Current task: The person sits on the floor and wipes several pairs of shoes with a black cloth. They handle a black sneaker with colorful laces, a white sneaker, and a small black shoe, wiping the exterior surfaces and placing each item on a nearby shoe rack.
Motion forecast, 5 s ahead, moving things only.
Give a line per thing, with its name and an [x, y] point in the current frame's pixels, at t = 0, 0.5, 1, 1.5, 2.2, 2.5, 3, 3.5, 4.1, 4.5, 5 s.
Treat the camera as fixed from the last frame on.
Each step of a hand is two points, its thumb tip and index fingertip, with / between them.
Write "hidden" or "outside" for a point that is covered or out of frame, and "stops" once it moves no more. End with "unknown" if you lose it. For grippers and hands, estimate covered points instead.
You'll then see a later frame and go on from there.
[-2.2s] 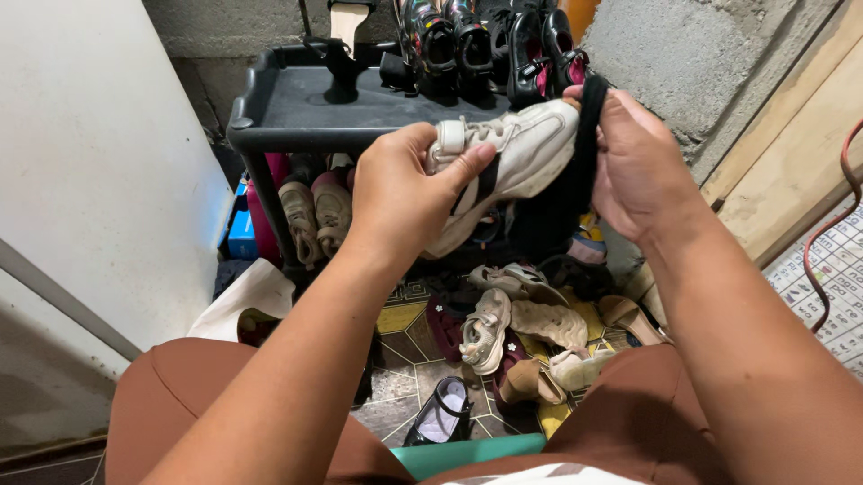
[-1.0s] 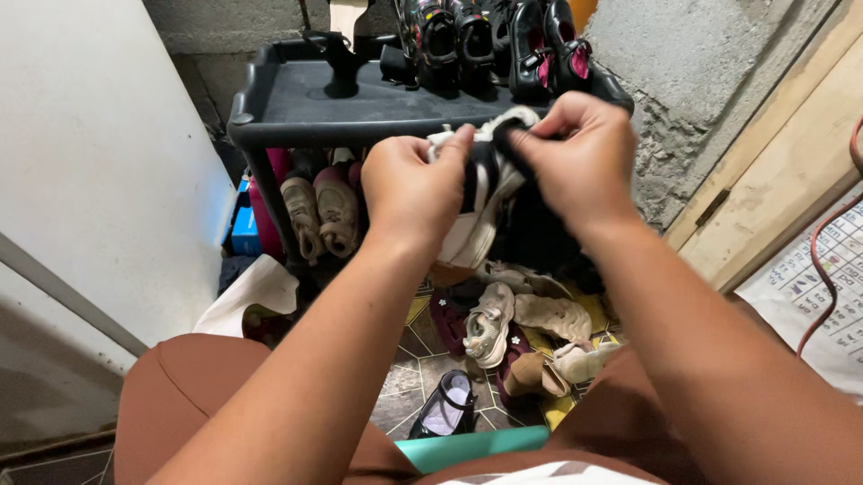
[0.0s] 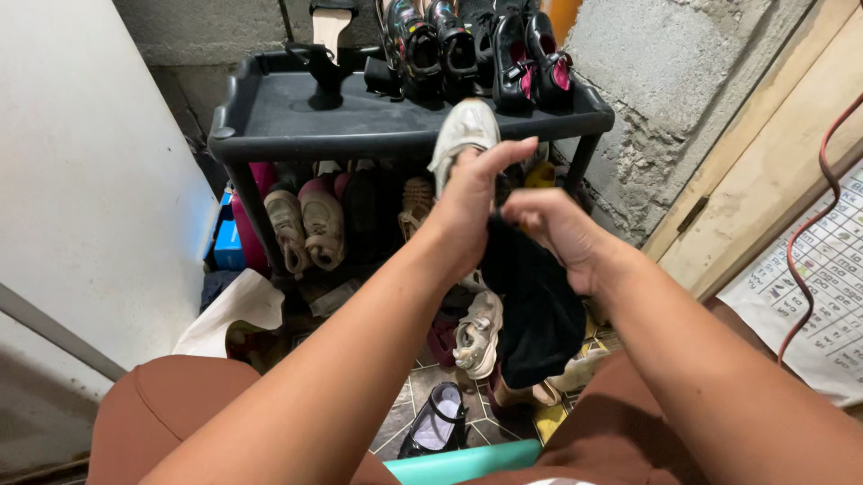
white sneaker with black stripes: [464, 145] [534, 109] [526, 61] [508, 82] [508, 85] stops
white sneaker with black stripes: [510, 268] [510, 268] [510, 268] [510, 268] [510, 268] [510, 268] [510, 268] [510, 268] [510, 268] [506, 259] [517, 249]
black cloth: [537, 299] [553, 229] [556, 142] [556, 140] [561, 134] [554, 130] [538, 272] [549, 338] [571, 316] [569, 329] [574, 314]
left hand: [520, 143]/[505, 127] [512, 102]/[562, 117] [449, 59]/[453, 78] [409, 128]/[390, 108] [414, 128]/[399, 116] [415, 133]/[399, 120] [432, 178]/[415, 127] [427, 172]/[405, 129] [423, 153]/[410, 127] stops
right hand: [508, 204]/[499, 225] [523, 139]/[513, 170] [538, 87]/[539, 91] [526, 94]/[534, 91] [523, 86]/[533, 90] [537, 70]/[561, 84] [538, 230]/[533, 235] [522, 299]/[533, 303] [536, 288]/[544, 291] [533, 306]/[549, 295] [549, 291]/[555, 279]

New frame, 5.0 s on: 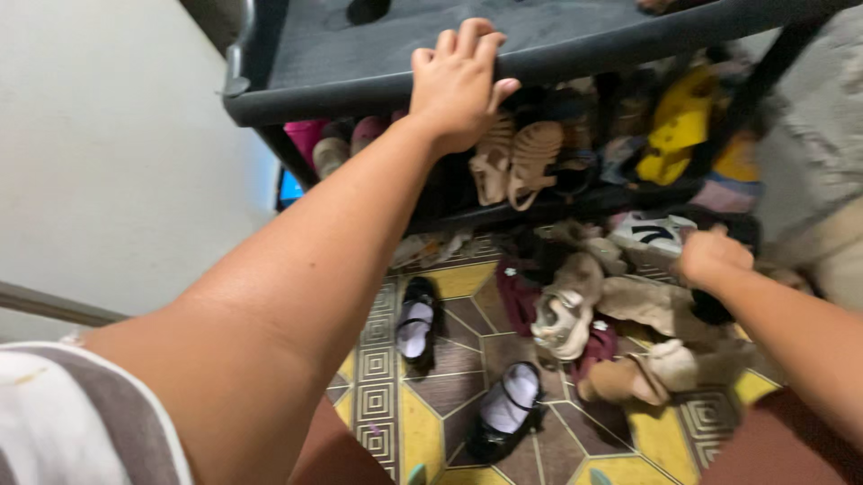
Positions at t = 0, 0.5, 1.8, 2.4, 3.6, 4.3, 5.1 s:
white sneaker with black stripes: [655, 237] [848, 384] [665, 436] [613, 289] [671, 330] [655, 349] [671, 380]
black cloth: [712, 299] [748, 276] [683, 269] [612, 253] [616, 313] [673, 309] [659, 305]
left hand: [513, 83]/[499, 35] [547, 112]/[485, 9] [566, 117]/[570, 162] [486, 83]/[518, 156] [522, 95]/[546, 157] [498, 110]/[538, 163] [505, 109]/[548, 171]
right hand: [680, 264]/[692, 246] [743, 243]/[762, 205] [692, 174]/[675, 133] [575, 274]/[569, 206] [632, 269]/[597, 188] [734, 216]/[702, 138] [698, 240]/[677, 160]

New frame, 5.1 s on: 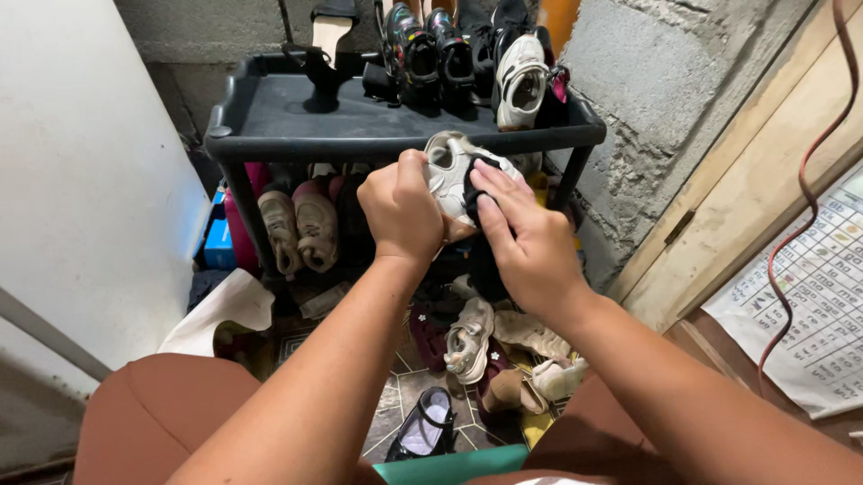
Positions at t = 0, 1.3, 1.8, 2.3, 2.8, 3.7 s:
white sneaker with black stripes: [458, 182] [480, 172] [515, 193] [494, 197] [498, 211] [495, 176]
black cloth: [485, 236] [583, 182] [567, 219] [567, 212] [578, 185] [556, 218]
left hand: [412, 150]/[434, 186] [493, 175]/[464, 178] [506, 180]/[465, 172] [482, 183]/[482, 193] [473, 161]/[471, 184] [474, 133]/[453, 157]
right hand: [489, 196]/[482, 174] [540, 130]/[517, 135] [588, 134]/[568, 173] [618, 145]/[563, 162] [640, 105]/[564, 131] [568, 160]/[550, 158]

